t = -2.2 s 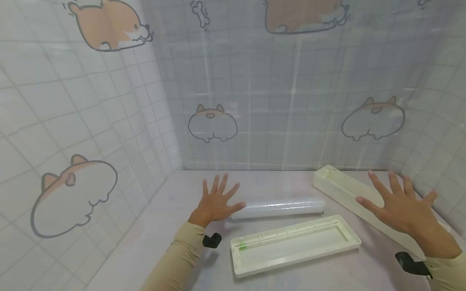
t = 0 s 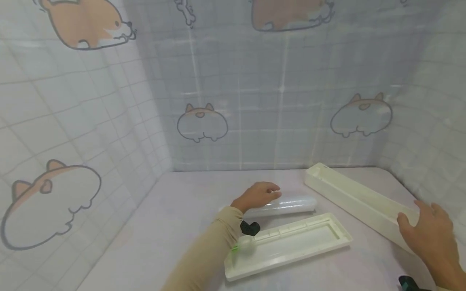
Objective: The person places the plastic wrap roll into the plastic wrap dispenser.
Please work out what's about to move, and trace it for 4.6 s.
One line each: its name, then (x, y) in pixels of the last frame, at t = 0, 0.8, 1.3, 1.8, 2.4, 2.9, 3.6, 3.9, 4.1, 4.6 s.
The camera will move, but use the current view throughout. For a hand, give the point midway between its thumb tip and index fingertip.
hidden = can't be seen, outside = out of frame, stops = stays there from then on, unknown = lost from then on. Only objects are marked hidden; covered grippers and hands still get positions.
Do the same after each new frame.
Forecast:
left hand: (275, 193) (291, 187) (296, 182) (298, 178) (302, 175) (305, 172) (307, 173) (307, 174) (306, 174) (299, 176)
right hand: (412, 210) (417, 219) (418, 221) (419, 219) (416, 217) (417, 217) (417, 216) (419, 216) (418, 215) (416, 213)

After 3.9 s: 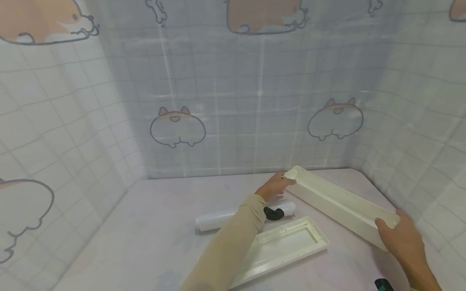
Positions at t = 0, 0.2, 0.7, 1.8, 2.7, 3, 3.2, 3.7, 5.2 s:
cream plastic wrap dispenser box: (336, 202) (335, 201) (330, 201) (314, 192) (302, 186) (300, 186) (298, 186) (294, 187) (275, 185)
left hand: (285, 178) (285, 179) (278, 181) (261, 182) (249, 178) (247, 178) (245, 178) (241, 180) (224, 184)
right hand: (389, 216) (387, 216) (386, 214) (366, 196) (347, 189) (344, 189) (342, 188) (336, 186) (313, 182)

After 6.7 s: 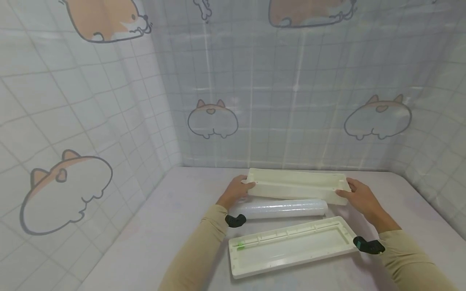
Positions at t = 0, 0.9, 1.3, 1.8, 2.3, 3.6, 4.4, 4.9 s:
left hand: (246, 182) (242, 186) (241, 186) (241, 188) (240, 188) (231, 193) (223, 203) (223, 207)

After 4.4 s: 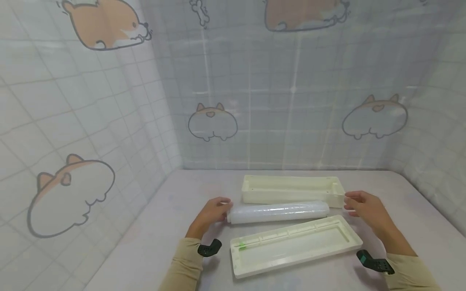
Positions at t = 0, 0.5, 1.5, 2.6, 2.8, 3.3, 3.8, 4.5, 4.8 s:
plastic wrap roll: (278, 213) (278, 213) (278, 213) (277, 212) (277, 211) (277, 210) (276, 207) (277, 201) (278, 199)
left hand: (224, 204) (224, 209) (226, 212) (227, 215) (227, 214) (226, 212) (225, 209) (225, 206) (225, 204)
right hand: (342, 198) (330, 203) (321, 207) (320, 207) (321, 207) (323, 204) (322, 201) (323, 194) (325, 191)

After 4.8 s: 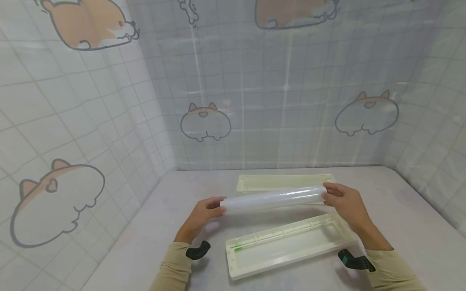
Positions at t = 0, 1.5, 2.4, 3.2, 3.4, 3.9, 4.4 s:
plastic wrap roll: (273, 199) (283, 193) (285, 184) (288, 180) stops
left hand: (220, 206) (229, 196) (231, 185) (236, 179) stops
right hand: (319, 189) (330, 185) (330, 180) (332, 177) stops

